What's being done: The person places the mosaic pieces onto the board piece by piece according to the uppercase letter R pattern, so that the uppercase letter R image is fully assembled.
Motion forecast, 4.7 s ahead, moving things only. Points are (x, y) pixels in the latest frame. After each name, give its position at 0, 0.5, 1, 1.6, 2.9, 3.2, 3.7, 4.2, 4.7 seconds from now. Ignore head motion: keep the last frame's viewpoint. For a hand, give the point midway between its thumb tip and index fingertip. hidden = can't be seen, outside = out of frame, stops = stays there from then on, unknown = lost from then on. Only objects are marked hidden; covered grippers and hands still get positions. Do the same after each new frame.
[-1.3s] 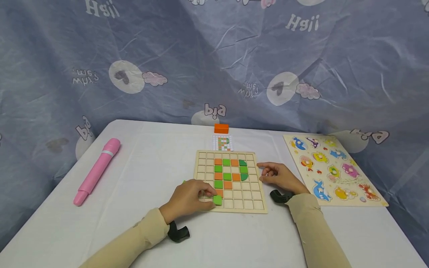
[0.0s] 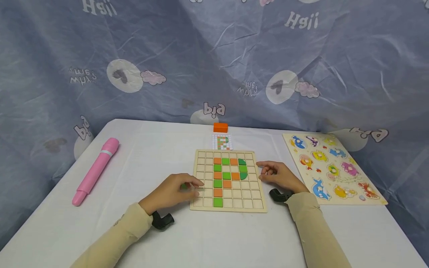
orange square mosaic tile: hidden (175, 197) (175, 197) (178, 194) (236, 191) (246, 192) (248, 200) stops
left hand: (205, 192) (183, 185) (178, 196) (179, 195) (237, 193) (247, 194) (249, 202) stops

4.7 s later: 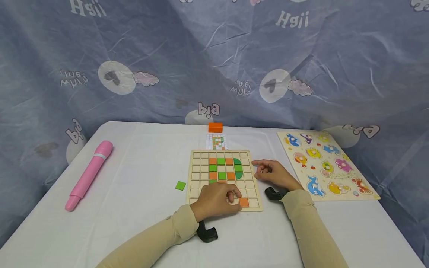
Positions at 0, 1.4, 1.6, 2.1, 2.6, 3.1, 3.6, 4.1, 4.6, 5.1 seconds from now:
green square mosaic tile: (180, 185) (180, 185) (180, 185) (180, 185) (180, 185) (180, 185) (180, 187) (187, 179) (204, 183) (222, 190)
left hand: (245, 204) (194, 182) (193, 181) (188, 180) (184, 180) (183, 186) (182, 187) (189, 182) (206, 186) (224, 192)

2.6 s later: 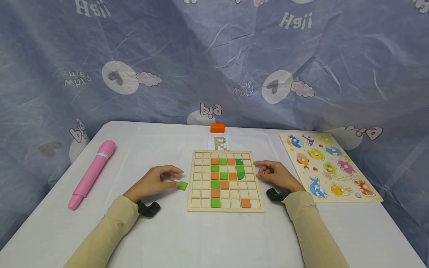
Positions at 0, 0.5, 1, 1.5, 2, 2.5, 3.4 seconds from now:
green square mosaic tile: (182, 185) (182, 185) (182, 186) (189, 179) (206, 183) (224, 190) (235, 193)
left hand: (186, 180) (185, 186) (184, 187) (191, 182) (208, 186) (226, 192) (237, 196)

